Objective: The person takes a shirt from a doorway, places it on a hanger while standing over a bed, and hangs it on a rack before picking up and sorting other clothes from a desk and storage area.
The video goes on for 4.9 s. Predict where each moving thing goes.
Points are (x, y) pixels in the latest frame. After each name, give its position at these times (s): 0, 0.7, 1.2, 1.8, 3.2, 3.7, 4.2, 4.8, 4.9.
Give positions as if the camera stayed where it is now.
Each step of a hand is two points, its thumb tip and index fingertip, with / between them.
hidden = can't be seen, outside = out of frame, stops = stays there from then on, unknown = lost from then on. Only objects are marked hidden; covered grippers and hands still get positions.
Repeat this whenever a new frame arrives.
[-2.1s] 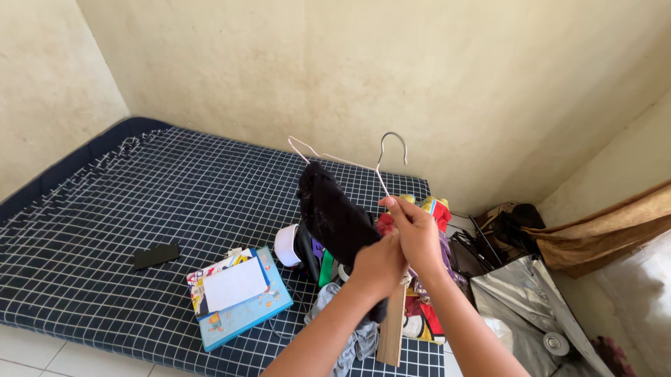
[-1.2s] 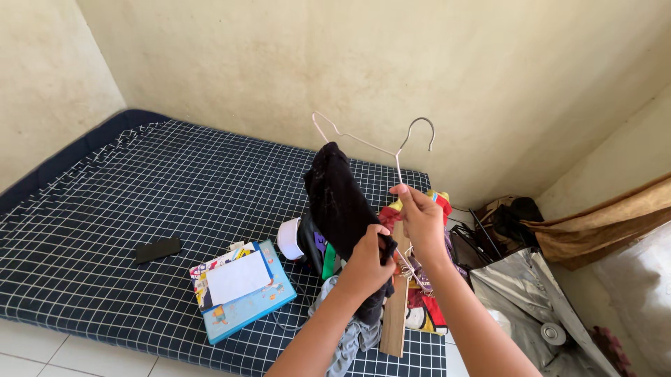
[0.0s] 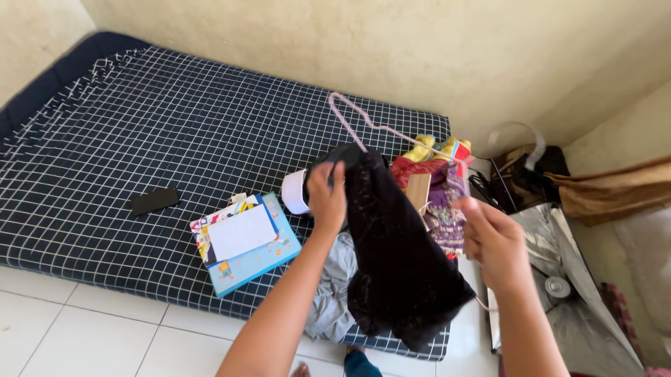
pink wire hanger: (446, 157) (504, 142) (504, 131) (523, 104) hidden outside outside (551, 203) (498, 209)
black shorts: (398, 257) (450, 181) (455, 189) (470, 188) (609, 197) (608, 217) (608, 232) (588, 337) (549, 321)
gray t-shirt: (333, 288) (333, 288) (358, 288) (346, 183) (439, 103) (488, 59) (363, 244) (331, 213) (344, 211)
left hand: (345, 169)/(331, 167) (339, 249)/(334, 237) (353, 247)/(351, 246) (368, 150)/(357, 89) (407, 288)/(415, 257) (401, 228)/(403, 211) (386, 84)/(381, 108) (382, 126)/(378, 138) (398, 129)/(400, 144)
right hand: (473, 207)/(457, 213) (532, 176)/(527, 182) (542, 179)/(526, 182) (514, 161)/(511, 154) outside unknown

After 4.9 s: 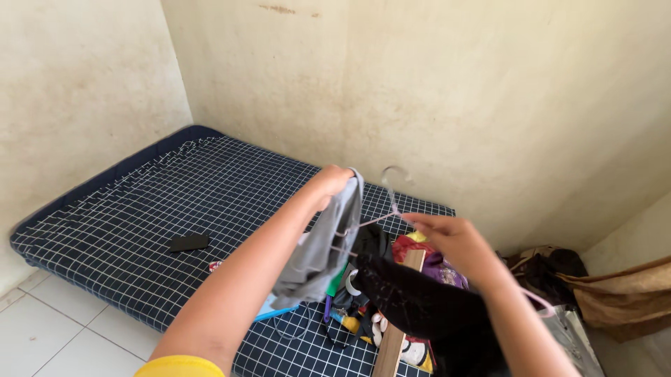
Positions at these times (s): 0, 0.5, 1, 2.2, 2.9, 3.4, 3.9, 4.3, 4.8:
pink wire hanger: (393, 215) (463, 302) hidden (397, 208) (355, 195) (353, 180) (365, 184) (324, 190) (368, 211)
black shorts: (430, 304) (405, 325) (420, 357) hidden hidden hidden hidden hidden (365, 255)
gray t-shirt: (323, 246) (369, 251) (430, 286) (415, 287) (400, 285) (398, 269) (366, 258) (355, 273) (337, 269)
left hand: (352, 174)/(355, 185) (453, 219)/(450, 233) (435, 226)/(402, 213) (406, 182)/(404, 190) (358, 144)/(354, 159) (341, 117)/(336, 140) (361, 119)/(355, 141) (326, 135)/(320, 152) (382, 153)/(370, 167)
right hand: (418, 230)/(406, 218) (403, 241)/(407, 242) (414, 244)/(408, 216) (406, 233)/(397, 226) (432, 265)/(429, 250) (432, 291)/(433, 273) (447, 283)/(450, 255) (484, 247)/(480, 232) (403, 234)/(404, 200)

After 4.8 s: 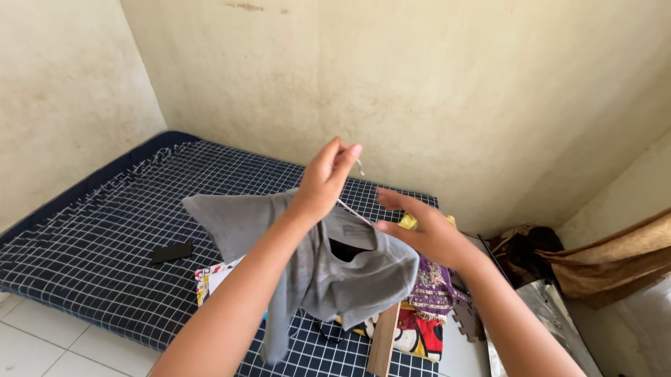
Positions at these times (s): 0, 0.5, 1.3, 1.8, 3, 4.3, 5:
pink wire hanger: (346, 207) (339, 200) (414, 180) (355, 179) (312, 180) (330, 179) (378, 155)
black shorts: (346, 250) (368, 268) (423, 246) (378, 247) hidden hidden hidden
gray t-shirt: (320, 267) (345, 298) (370, 263) (342, 282) (320, 277) (315, 273) (338, 279)
left hand: (355, 149)/(346, 163) (342, 167)/(338, 158) (222, 201)/(222, 191) (324, 194)/(313, 197) (280, 193)/(277, 190) (294, 176)/(288, 172) (345, 248)/(323, 227)
right hand: (382, 226)/(381, 193) (350, 209)/(345, 208) (418, 189)/(411, 184) (390, 219)/(404, 176) (398, 224)/(397, 218) (370, 215)/(369, 187) (376, 143)/(372, 128)

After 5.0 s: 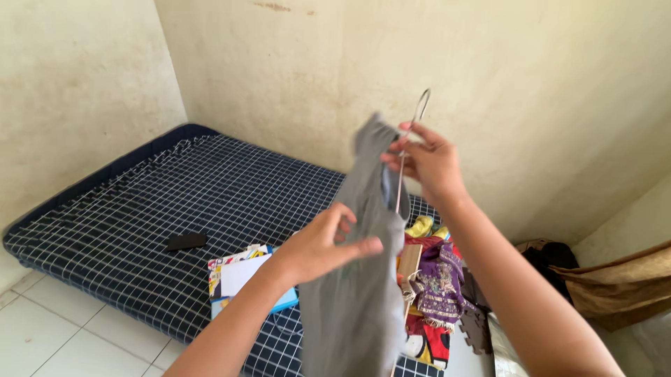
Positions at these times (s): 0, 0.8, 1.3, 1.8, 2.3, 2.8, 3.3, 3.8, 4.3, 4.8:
pink wire hanger: (404, 155) (453, 140) (481, 147) (455, 153) (439, 160) (465, 150) (464, 159) (450, 162) (431, 169) (421, 177)
gray t-shirt: (356, 272) (390, 245) (408, 260) (410, 248) (402, 267) (403, 245) (383, 260) (389, 268) (376, 267) (376, 274)
left hand: (369, 241)/(346, 220) (305, 172)/(304, 168) (344, 196)/(326, 179) (345, 184)/(336, 191) (371, 246)/(362, 243) (302, 183)/(298, 176) (324, 163)/(312, 146) (322, 181)/(327, 175) (332, 206)/(338, 198) (356, 192)/(353, 182)
right hand: (403, 142)/(400, 128) (454, 130)/(459, 121) (464, 140)/(478, 138) (429, 152)/(453, 148) (412, 160)/(435, 162) (432, 148)/(461, 149) (434, 157)/(462, 157) (419, 162)/(445, 162) (404, 169)/(430, 171) (392, 177)/(417, 176)

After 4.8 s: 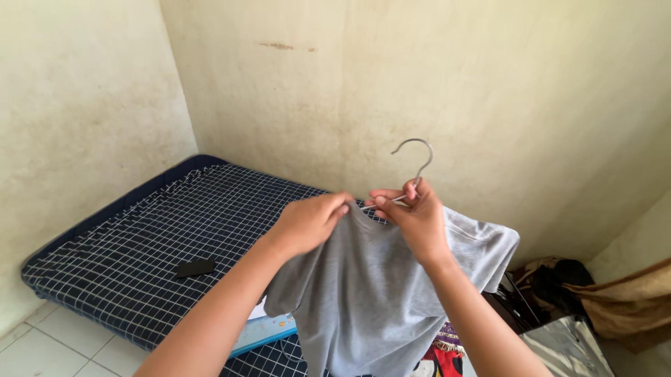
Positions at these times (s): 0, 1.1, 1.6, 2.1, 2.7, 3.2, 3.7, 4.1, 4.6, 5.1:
pink wire hanger: (409, 195) (381, 174) (398, 195) (413, 188) (377, 160) (285, 127) (195, 170) (172, 237) outside hidden
black shorts: hidden hidden hidden hidden hidden hidden (254, 249) (225, 325) outside hidden
gray t-shirt: (372, 288) (353, 280) (369, 301) (370, 287) (356, 271) (296, 275) (248, 285) (261, 365) outside outside
left hand: (351, 212)/(348, 203) (335, 204)/(316, 201) (299, 226)/(299, 223) (298, 220)/(302, 209) (312, 194)/(291, 198) (227, 136)/(224, 130) (260, 159)/(272, 157) (228, 212)/(246, 209) outside unknown
right hand: (383, 196)/(405, 195) (427, 213)/(432, 188) (421, 206)/(415, 206) (435, 200)/(429, 200) (403, 182)/(403, 169) (430, 273)/(410, 256) (309, 156)/(306, 111) (226, 225)/(221, 221) outside unknown

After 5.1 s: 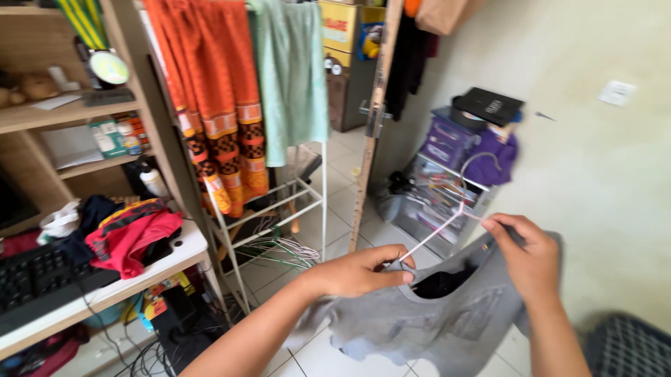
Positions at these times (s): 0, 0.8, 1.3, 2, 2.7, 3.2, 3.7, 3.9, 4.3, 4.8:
pink wire hanger: (461, 213) (321, 87) (292, 61) (259, 16) (245, 53) (245, 53) hidden hidden hidden hidden
gray t-shirt: (440, 319) (340, 150) (312, 116) (283, 77) (256, 117) (269, 146) stops
left hand: (411, 274)/(412, 270) (371, 106)/(363, 110) (276, 63)/(276, 67) (238, 70)/(209, 56) (245, 107)/(236, 106) (240, 190)/(235, 188) (227, 244)/(220, 244) (211, 282)/(202, 287) (184, 317)/(176, 323) (150, 265)/(143, 268)
right hand: (489, 223)/(493, 217) (383, 125)/(380, 119) (347, 65)/(346, 64) (307, 41)/(305, 36) (257, 123)/(262, 120) (284, 195)/(280, 191) (261, 241)/(252, 245) (240, 257)/(231, 263) (189, 260)/(182, 267) (149, 208)/(148, 204)

